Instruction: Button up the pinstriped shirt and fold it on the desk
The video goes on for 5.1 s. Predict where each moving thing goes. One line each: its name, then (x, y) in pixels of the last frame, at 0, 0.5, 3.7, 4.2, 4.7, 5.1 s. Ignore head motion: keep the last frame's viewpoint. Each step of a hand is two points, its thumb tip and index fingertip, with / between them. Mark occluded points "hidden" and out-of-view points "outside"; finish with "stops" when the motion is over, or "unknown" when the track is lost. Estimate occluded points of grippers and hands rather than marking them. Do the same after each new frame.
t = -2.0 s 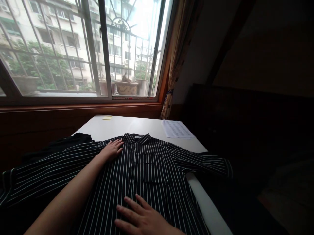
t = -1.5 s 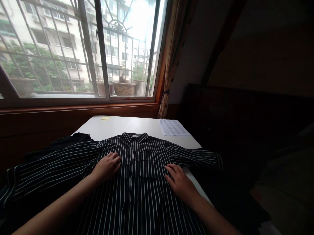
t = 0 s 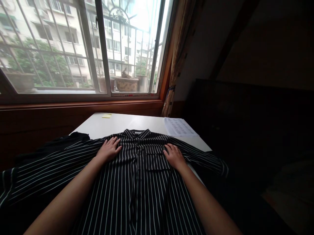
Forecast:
black pinstriped shirt: (136, 174) (136, 183) (138, 210) (138, 217) (137, 216) (137, 207)
left hand: (121, 147)/(120, 139) (113, 182)/(119, 169) unknown
right hand: (165, 151)/(165, 145) (174, 177)/(171, 166) outside outside outside outside

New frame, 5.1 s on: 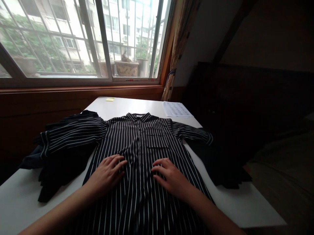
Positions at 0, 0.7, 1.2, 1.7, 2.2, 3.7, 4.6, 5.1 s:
black pinstriped shirt: (139, 155) (138, 154) (140, 152) (138, 151) (139, 150) (140, 147) stops
left hand: (122, 172)/(128, 162) (119, 137)/(119, 132) (126, 143)/(129, 140) (130, 180)/(131, 180) (131, 174)/(131, 175) (135, 174)/(137, 176) (134, 176)/(137, 175) (134, 177)/(137, 174)
right hand: (156, 177)/(152, 171) (161, 144)/(159, 139) (160, 147)/(156, 144) (142, 183)/(135, 176) (143, 181)/(136, 179) (143, 176)/(143, 177) (149, 175)/(145, 177) (145, 174)/(142, 174)

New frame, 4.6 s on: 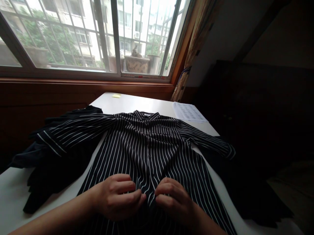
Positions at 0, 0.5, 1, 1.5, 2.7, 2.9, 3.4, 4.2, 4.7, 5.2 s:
right hand: (160, 201)/(154, 204) (154, 197)/(149, 197) (156, 197)/(151, 200) (154, 197)/(151, 202) (149, 200)/(148, 195) (149, 199)/(147, 193) (150, 198)/(148, 193) (152, 197)/(149, 197) (153, 199)/(150, 198) (155, 198)/(151, 197)

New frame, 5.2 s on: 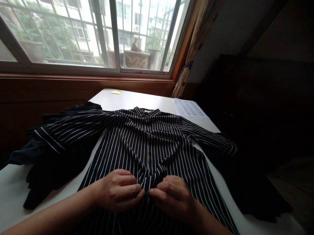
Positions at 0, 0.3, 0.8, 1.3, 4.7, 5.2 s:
black pinstriped shirt: (148, 155) (148, 155) (148, 155) (147, 157) (146, 164) (144, 159)
left hand: (141, 194)/(143, 195) (142, 193)/(145, 195) (140, 196)/(142, 197) (133, 175)/(132, 176) (119, 166)/(127, 155) (129, 139)/(130, 131)
right hand: (156, 195)/(151, 194) (155, 194)/(152, 193) (151, 200)/(154, 197) (162, 182)/(166, 191) (223, 157)/(222, 153) (224, 141)/(232, 142)

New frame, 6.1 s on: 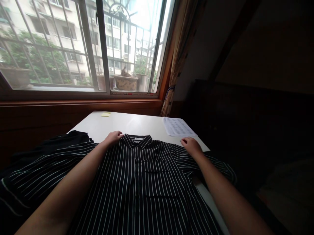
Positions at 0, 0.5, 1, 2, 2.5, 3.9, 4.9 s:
black pinstriped shirt: (136, 183) (136, 176) (135, 176) (137, 177) (136, 178) (138, 181) (140, 183)
left hand: (123, 136)/(122, 133) (125, 135)/(124, 134) (122, 135)/(121, 135) (151, 142)/(150, 136) (159, 147)/(157, 141) (178, 158)/(175, 149) (140, 147)/(139, 142)
right hand: (182, 141)/(181, 142) (147, 137)/(147, 135) (153, 138)/(155, 139) (178, 149)/(183, 152) (194, 145)/(197, 150) (235, 179)/(236, 173) (175, 158)/(176, 149)

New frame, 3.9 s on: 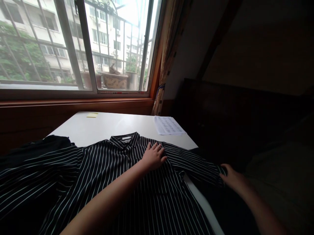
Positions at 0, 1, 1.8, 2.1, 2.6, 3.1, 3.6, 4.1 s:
left hand: (167, 158)/(165, 148) (128, 149)/(128, 144) (102, 148)/(99, 141) (108, 151)/(110, 144) (118, 147)/(117, 140) (114, 147)/(113, 139) (124, 156)/(129, 149) (126, 155)/(130, 147)
right hand: (219, 173)/(220, 167) (165, 157)/(166, 149) (148, 150)/(152, 142) (148, 149)/(151, 142) (135, 146)/(137, 140) (152, 147)/(154, 141) (123, 181)/(126, 164) (127, 203)/(125, 182)

